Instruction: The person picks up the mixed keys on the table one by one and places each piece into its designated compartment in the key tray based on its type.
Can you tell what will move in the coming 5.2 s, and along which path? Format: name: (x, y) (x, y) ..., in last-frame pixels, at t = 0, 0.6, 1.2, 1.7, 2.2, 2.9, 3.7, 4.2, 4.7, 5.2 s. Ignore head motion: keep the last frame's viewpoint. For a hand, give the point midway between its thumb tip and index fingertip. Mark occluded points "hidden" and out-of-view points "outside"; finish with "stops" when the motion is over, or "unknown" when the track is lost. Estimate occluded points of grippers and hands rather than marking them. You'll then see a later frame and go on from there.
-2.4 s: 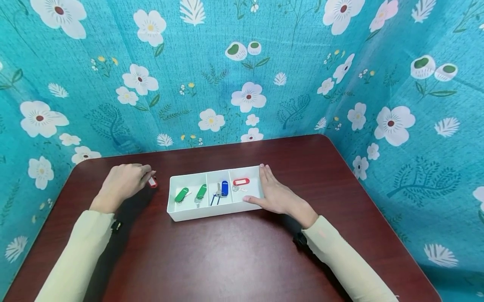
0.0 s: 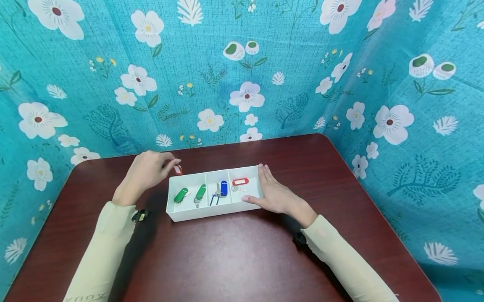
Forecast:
key with red tag: (178, 169) (185, 170) (193, 168) (201, 169) (214, 167) (230, 168) (241, 168) (245, 171) (249, 174) (251, 175)
left hand: (180, 164) (189, 164) (196, 165) (203, 165) (217, 162) (234, 163) (245, 163) (249, 167) (254, 170) (254, 170)

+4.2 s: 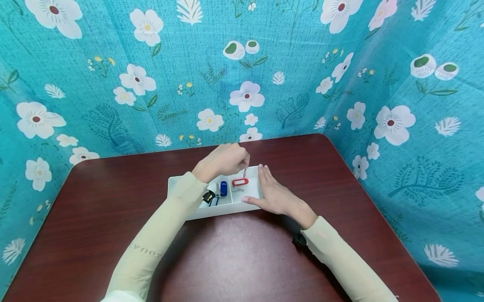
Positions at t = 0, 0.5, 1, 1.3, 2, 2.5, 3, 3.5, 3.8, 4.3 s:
key with red tag: (245, 172) (248, 174) (251, 176) (251, 176) (254, 177) (253, 179) (250, 182) (254, 184) stops

